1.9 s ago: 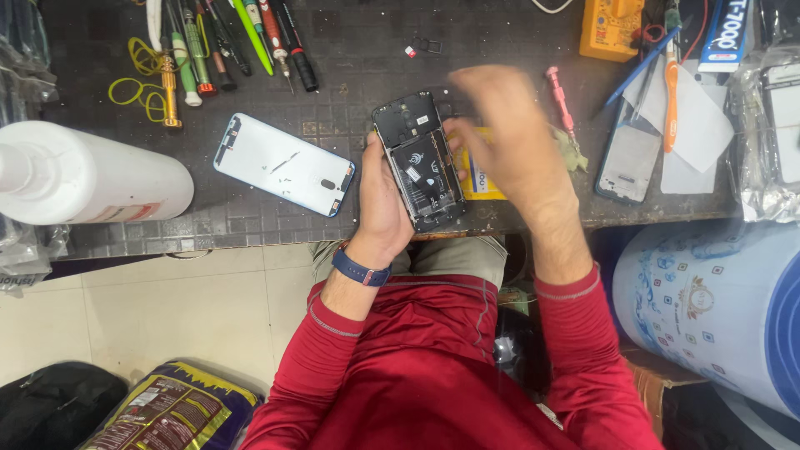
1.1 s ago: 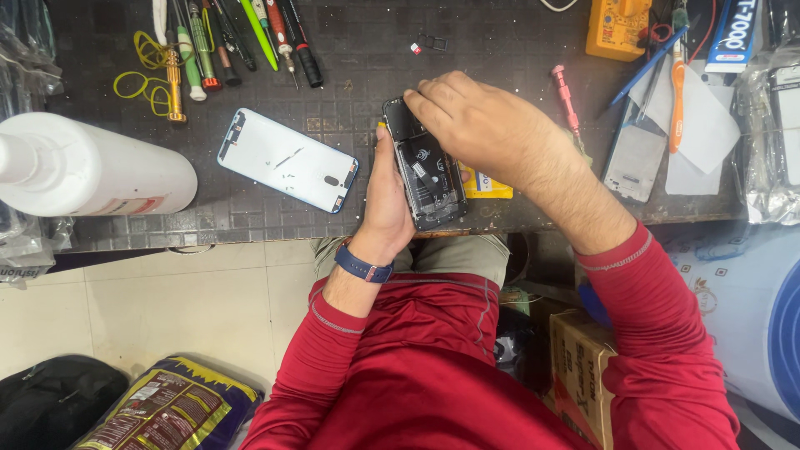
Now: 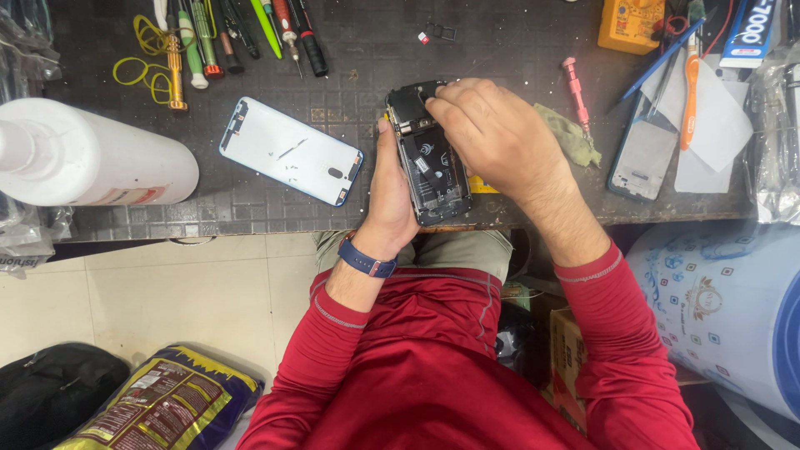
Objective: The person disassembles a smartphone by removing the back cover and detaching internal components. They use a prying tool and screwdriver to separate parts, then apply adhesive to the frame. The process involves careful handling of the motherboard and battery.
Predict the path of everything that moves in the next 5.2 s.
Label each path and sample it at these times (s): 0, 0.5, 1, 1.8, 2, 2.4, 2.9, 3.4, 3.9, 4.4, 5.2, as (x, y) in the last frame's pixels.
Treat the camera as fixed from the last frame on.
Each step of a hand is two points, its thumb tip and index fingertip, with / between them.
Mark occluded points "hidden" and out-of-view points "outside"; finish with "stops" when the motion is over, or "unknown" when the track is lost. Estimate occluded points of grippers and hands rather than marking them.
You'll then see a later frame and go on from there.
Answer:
opened smartphone frame with black battery: (429, 154) (430, 154) (431, 156) (434, 156) (435, 156) (434, 158) (438, 163) (435, 140) (425, 110) (430, 158) (434, 159)
black motherboard cover plate: (412, 105) (417, 106) (422, 110) (425, 111) (430, 109) (462, 90) (336, 96) (292, 163) (283, 155) stops
phone motherboard: hidden hidden hidden hidden hidden (415, 112) (397, 129) (421, 109) (420, 103) (423, 113) (433, 116)
left hand: (380, 121)/(439, 123) (406, 123)/(439, 118) (413, 131)/(451, 121) (419, 130)/(456, 135) (419, 129)/(458, 128) (413, 124)/(458, 116) (415, 129)/(450, 133) (429, 134)/(464, 117) (415, 145)/(455, 116) (385, 124)/(449, 109) (395, 130)/(438, 123)
right hand: (450, 127)/(433, 97) (452, 120)/(449, 103) (436, 137)/(440, 67) (447, 114)/(459, 89) (455, 110)/(460, 94) (492, 92)/(490, 93) (355, 84)/(359, 75) (286, 138)/(276, 132) (381, 171)/(380, 151) (451, 205)/(455, 195) (451, 144)/(454, 133)

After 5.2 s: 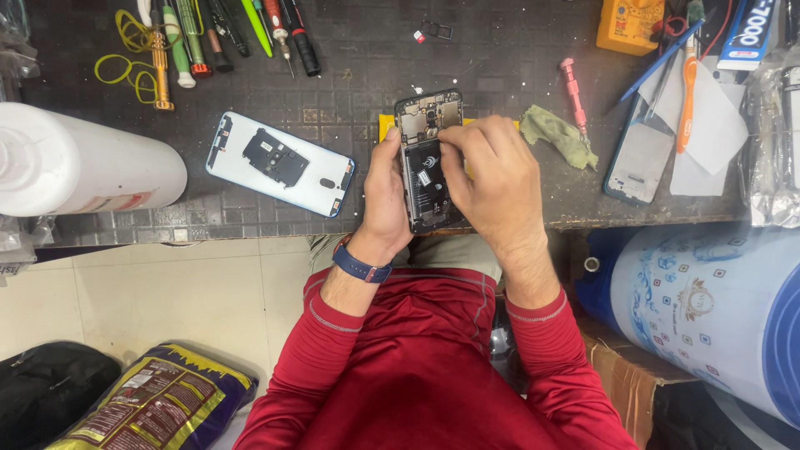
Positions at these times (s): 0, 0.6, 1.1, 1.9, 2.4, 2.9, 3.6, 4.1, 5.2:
phone motherboard: (429, 116) (424, 117) (424, 117) (425, 114) (426, 115) (427, 118) (434, 123) (432, 123) (465, 137)
left hand: (390, 131)/(433, 123) (393, 130)/(436, 126) (390, 134)/(437, 131) (389, 129)/(431, 120) (392, 132)/(435, 124) (395, 131)/(440, 123) (393, 127)/(452, 119) (398, 132)/(454, 126) (387, 131)/(447, 120)
right hand: (447, 146)/(450, 135) (452, 136)/(457, 123) (446, 145)/(455, 127) (421, 146)/(425, 134) (424, 156)/(433, 136) (426, 171)/(443, 141) (442, 151)/(441, 98) (435, 139)/(443, 104) (465, 134)/(481, 100)

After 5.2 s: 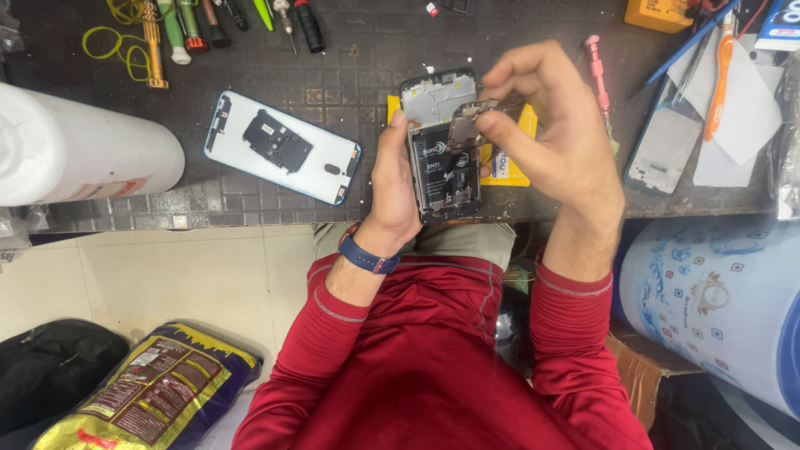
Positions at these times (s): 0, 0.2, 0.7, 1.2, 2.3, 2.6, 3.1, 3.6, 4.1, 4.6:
opened smartphone frame with black battery: (441, 145) (440, 144) (441, 143) (441, 146) (455, 139) (458, 139) (444, 147) (446, 151) (455, 144) (453, 144)
phone motherboard: (478, 121) (481, 118) (476, 120) (467, 114) (466, 97) (465, 94) (453, 99) (445, 97) (461, 107) (459, 105)
left hand: (395, 114)/(458, 102) (393, 113)/(459, 103) (409, 111)/(465, 118) (409, 118)/(454, 108) (436, 104)/(465, 91) (435, 108)/(461, 93) (429, 112)/(450, 97) (431, 110)/(458, 107) (432, 118)/(459, 106) (429, 117)/(457, 109)
right hand: (478, 118)/(497, 81) (484, 117)/(501, 78) (486, 119)/(496, 89) (469, 123)/(487, 79) (477, 103)/(485, 68) (481, 105)/(505, 65) (452, 137)/(457, 127) (448, 135)/(463, 121) (499, 128)/(509, 120) (485, 138)/(491, 126)

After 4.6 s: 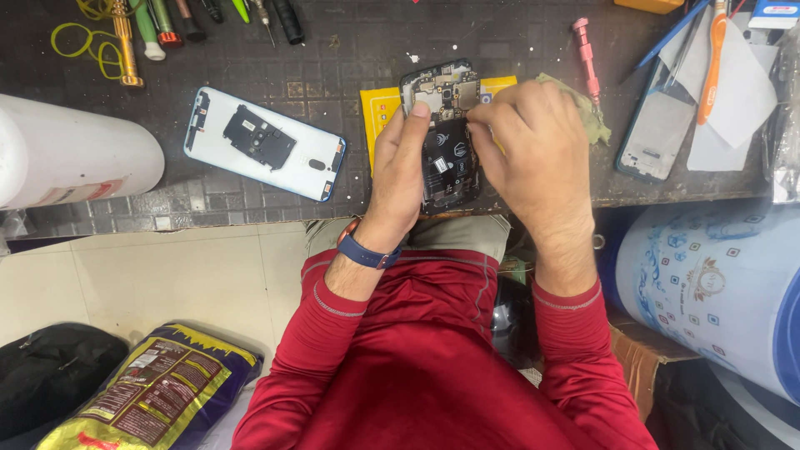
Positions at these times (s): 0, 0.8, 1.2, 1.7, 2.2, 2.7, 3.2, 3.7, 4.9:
opened smartphone frame with black battery: (442, 135) (443, 136) (444, 137) (444, 138) (440, 138) (434, 131) (424, 130) (402, 133) (428, 131)
phone motherboard: (446, 95) (446, 96) (447, 96) (449, 97) (483, 93) (517, 110) stops
left hand: (417, 108)/(446, 99) (419, 106)/(448, 102) (418, 109)/(444, 99) (419, 107)/(446, 98) (410, 107)/(443, 92) (425, 129)/(430, 81) (415, 127)/(412, 75) (386, 140)/(361, 90) (400, 174)/(362, 143)
right hand: (474, 128)/(480, 116) (499, 145)/(507, 130) (488, 108)/(494, 96) (472, 108)/(488, 77) (511, 97)/(522, 87) (531, 120)/(554, 100) (501, 132)/(539, 106) (419, 202)/(443, 107) (464, 172)/(456, 99)

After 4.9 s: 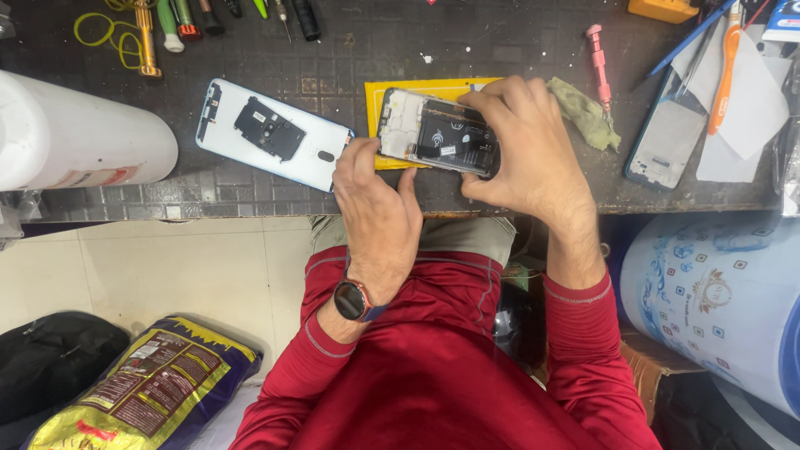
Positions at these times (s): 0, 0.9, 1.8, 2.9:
blue utility knife: (690, 36) (690, 36) (688, 37) (744, 30)
left hand: (408, 174)/(371, 141) (413, 173)/(386, 149) (405, 183)/(393, 167) (433, 182)/(411, 138)
right hand: (472, 174)/(467, 101) (484, 161)/(483, 87) (651, 57)/(682, 53) (708, 75)/(737, 49)

